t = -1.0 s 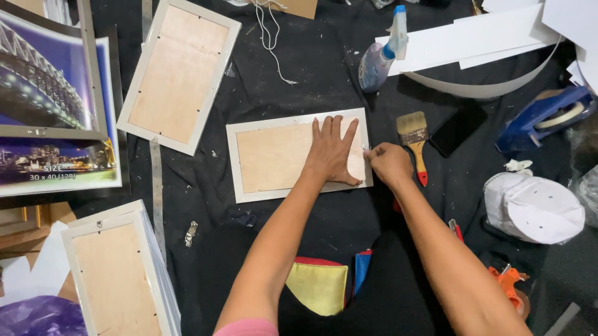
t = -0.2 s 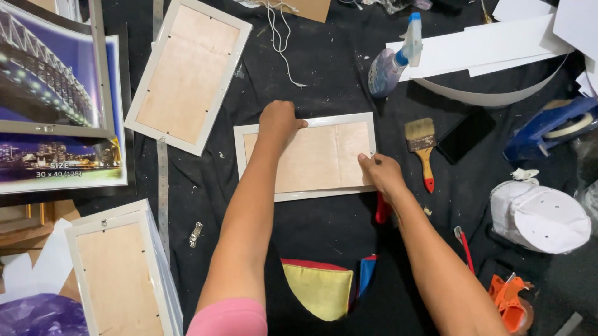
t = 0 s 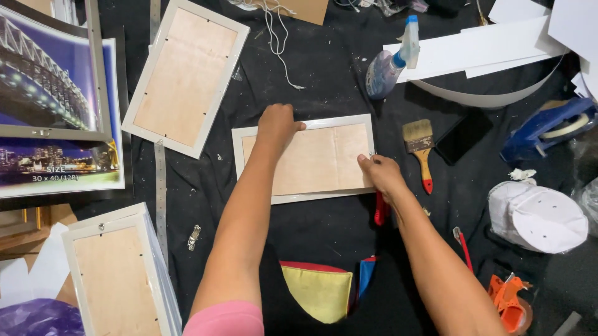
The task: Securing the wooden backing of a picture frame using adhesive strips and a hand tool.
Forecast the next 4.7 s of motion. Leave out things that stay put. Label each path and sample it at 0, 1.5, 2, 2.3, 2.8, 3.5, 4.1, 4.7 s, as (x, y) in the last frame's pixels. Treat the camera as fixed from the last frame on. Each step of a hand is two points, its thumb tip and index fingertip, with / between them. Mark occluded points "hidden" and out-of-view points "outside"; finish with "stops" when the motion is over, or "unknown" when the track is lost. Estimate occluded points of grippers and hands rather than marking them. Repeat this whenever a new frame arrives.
red utility knife: (379, 207) (379, 207) outside (339, 295) (311, 233) (304, 224) (304, 221) (299, 222)
left hand: (303, 126)/(289, 114) (279, 193)/(280, 171) (282, 188)/(286, 169) (283, 191)/(286, 168) (284, 193)/(286, 170) (283, 195)/(287, 169) stops
right hand: (356, 156)/(366, 163) (361, 157)/(373, 163) (346, 325)/(349, 316) (341, 271)/(335, 249) (321, 207)/(321, 205) (315, 198)/(319, 198) (317, 194)/(316, 196) (309, 193)/(309, 197)

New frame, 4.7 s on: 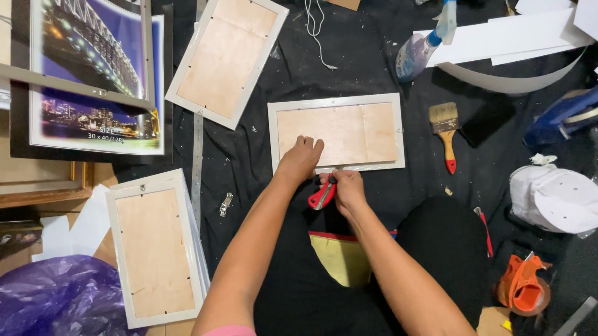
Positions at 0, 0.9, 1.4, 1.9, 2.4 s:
wooden backing board: (336, 135) (338, 115) (336, 92) (313, 47) (323, 41)
red utility knife: (325, 191) (423, 183) (372, 144) (421, 146) (431, 163)
left hand: (308, 170)/(316, 143) (307, 132)/(314, 122) (289, 120)/(302, 110) (287, 70)/(297, 58) (298, 89)/(262, 70)
right hand: (333, 168)/(332, 172) (419, 162)/(420, 155) (366, 141)/(370, 122) (415, 154)/(423, 141) (297, 162)/(319, 148)

